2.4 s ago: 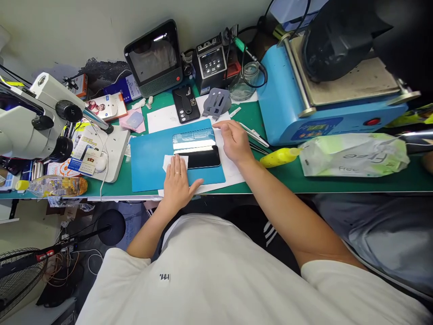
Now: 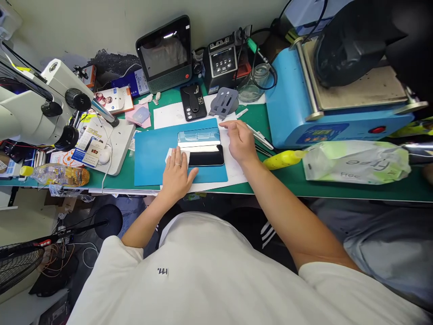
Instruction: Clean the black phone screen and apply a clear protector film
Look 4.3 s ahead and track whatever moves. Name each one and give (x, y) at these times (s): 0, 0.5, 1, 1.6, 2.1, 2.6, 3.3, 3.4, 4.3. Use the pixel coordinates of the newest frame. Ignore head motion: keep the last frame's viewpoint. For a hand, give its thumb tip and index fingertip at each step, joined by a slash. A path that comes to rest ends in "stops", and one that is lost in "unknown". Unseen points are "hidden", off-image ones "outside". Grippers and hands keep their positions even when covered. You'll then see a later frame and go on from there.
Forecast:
white cleaning wipe: (177, 158) (203, 156) (210, 153) (179, 157) (200, 159) (184, 163) (186, 162) stops
left hand: (197, 168)/(185, 152) (222, 176)/(217, 154) (232, 174)/(221, 150) (200, 174)/(186, 154) (228, 184)/(206, 157) (212, 190)/(192, 163) (210, 185)/(194, 162) (213, 181)/(197, 157) (209, 182)/(194, 159)

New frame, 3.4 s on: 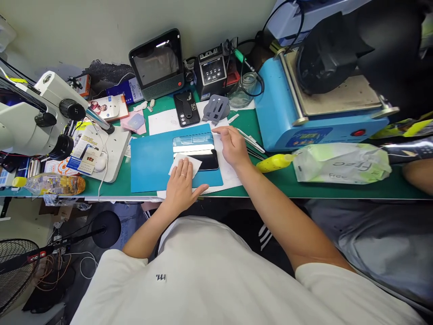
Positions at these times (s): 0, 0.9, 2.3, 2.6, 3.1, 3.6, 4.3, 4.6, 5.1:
white cleaning wipe: (185, 166) (184, 166) (178, 166) (178, 158) (204, 163) (183, 160) (180, 165) (180, 162) (212, 154)
left hand: (209, 186)/(192, 163) (205, 187)/(190, 165) (201, 185)/(185, 164) (204, 177)/(186, 156) (232, 189)/(212, 160) (211, 175)/(189, 154) (201, 184)/(185, 162) (203, 179)/(185, 158) (245, 186)/(223, 156)

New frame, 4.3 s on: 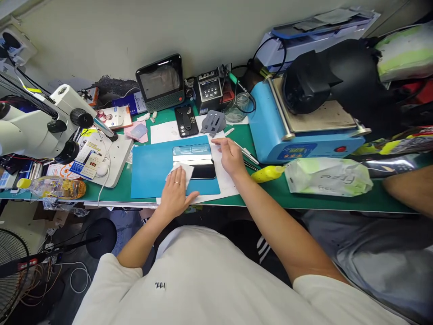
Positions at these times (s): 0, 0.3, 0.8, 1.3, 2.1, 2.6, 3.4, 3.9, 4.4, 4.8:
white cleaning wipe: (180, 172) (181, 170) (211, 164) (176, 172) (189, 172) (179, 178) (163, 171) (164, 167) (165, 171) (165, 171)
left hand: (201, 192)/(185, 171) (202, 187)/(185, 166) (242, 195)/(221, 166) (199, 189)/(181, 168) (211, 194)/(195, 170) (197, 194)/(185, 174) (161, 170)/(166, 170) (166, 150)/(170, 149) (168, 155)/(171, 152) (170, 155)/(172, 152)
right hand: (224, 139)/(210, 143) (224, 139)/(210, 143) (224, 140)/(210, 143) (223, 140)/(210, 143) (224, 140)/(210, 143) (224, 140)/(210, 143) (217, 141)/(209, 142) (212, 141)/(209, 137) stops

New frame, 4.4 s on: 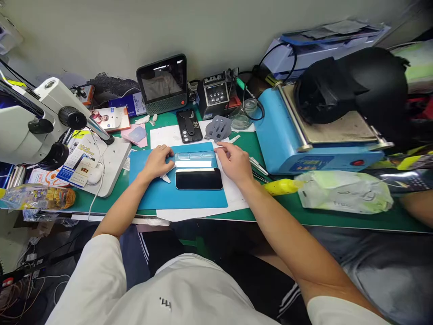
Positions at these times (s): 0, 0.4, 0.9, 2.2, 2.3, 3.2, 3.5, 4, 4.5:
clear screen protector film: (195, 160) (197, 160) (194, 156) (195, 165) (194, 167) (196, 174) (196, 178) stops
left hand: (169, 162)/(173, 158) (171, 162)/(174, 158) (171, 161)/(174, 154) (174, 161)/(176, 165) (175, 163)/(177, 166) (173, 174)/(178, 169) (176, 176)/(180, 167) (188, 181)/(191, 161) (191, 183)/(194, 160)
right hand: (219, 149)/(215, 143) (220, 149)/(217, 144) (216, 149)/(214, 144) (219, 156)/(215, 157) (219, 158)/(214, 160) (228, 175)/(219, 174) (226, 181)/(216, 181) (224, 183)/(214, 185) (222, 185)/(213, 187)

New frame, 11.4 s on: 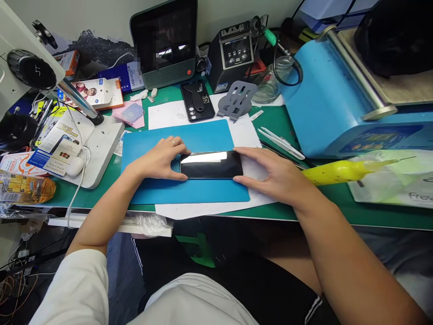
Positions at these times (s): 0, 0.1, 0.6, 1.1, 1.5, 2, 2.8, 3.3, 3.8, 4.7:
right hand: (234, 175)/(230, 150) (234, 175)/(230, 150) (233, 176)/(230, 151) (234, 177)/(232, 153) (234, 177)/(233, 153) (234, 176)/(232, 151) (234, 174)/(231, 149) (233, 173)/(231, 149) (234, 174)/(232, 147) (246, 163)/(234, 152)

